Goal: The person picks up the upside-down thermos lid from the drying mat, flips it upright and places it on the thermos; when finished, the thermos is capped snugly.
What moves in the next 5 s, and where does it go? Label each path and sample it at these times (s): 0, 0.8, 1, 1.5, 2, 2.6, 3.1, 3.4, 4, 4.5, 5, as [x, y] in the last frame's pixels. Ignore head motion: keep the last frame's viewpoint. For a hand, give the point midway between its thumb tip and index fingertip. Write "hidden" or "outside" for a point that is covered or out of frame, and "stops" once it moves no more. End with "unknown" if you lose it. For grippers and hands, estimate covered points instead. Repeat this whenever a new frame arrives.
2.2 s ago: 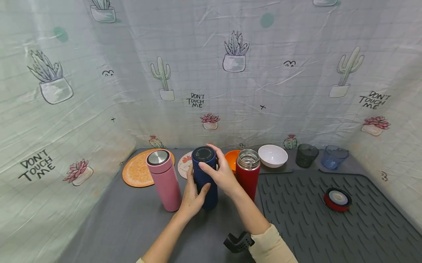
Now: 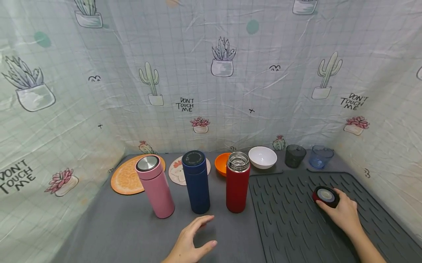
red thermos lid with silver top: [326, 197] [287, 198] [273, 201] [235, 225] [222, 237] [215, 225] [221, 232] [223, 234] [234, 211] [246, 164] [240, 155]
left hand: [213, 228] [212, 224] [213, 224] [220, 225] [222, 233] [216, 225] [219, 235] [221, 238] [220, 208] [232, 176] [233, 172]
right hand: [325, 196] [286, 198] [270, 202] [232, 225] [219, 239] [221, 229] [221, 230] [221, 231] [232, 208] [246, 164] [239, 155]

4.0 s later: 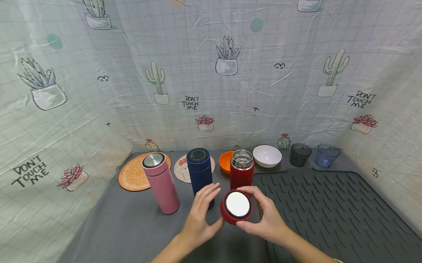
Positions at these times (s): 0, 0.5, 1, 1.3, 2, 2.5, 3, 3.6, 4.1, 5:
red thermos lid with silver top: [237, 207] [249, 161] [243, 153] stops
left hand: [223, 204] [235, 173] [237, 170] stops
right hand: [235, 205] [249, 162] [243, 153] stops

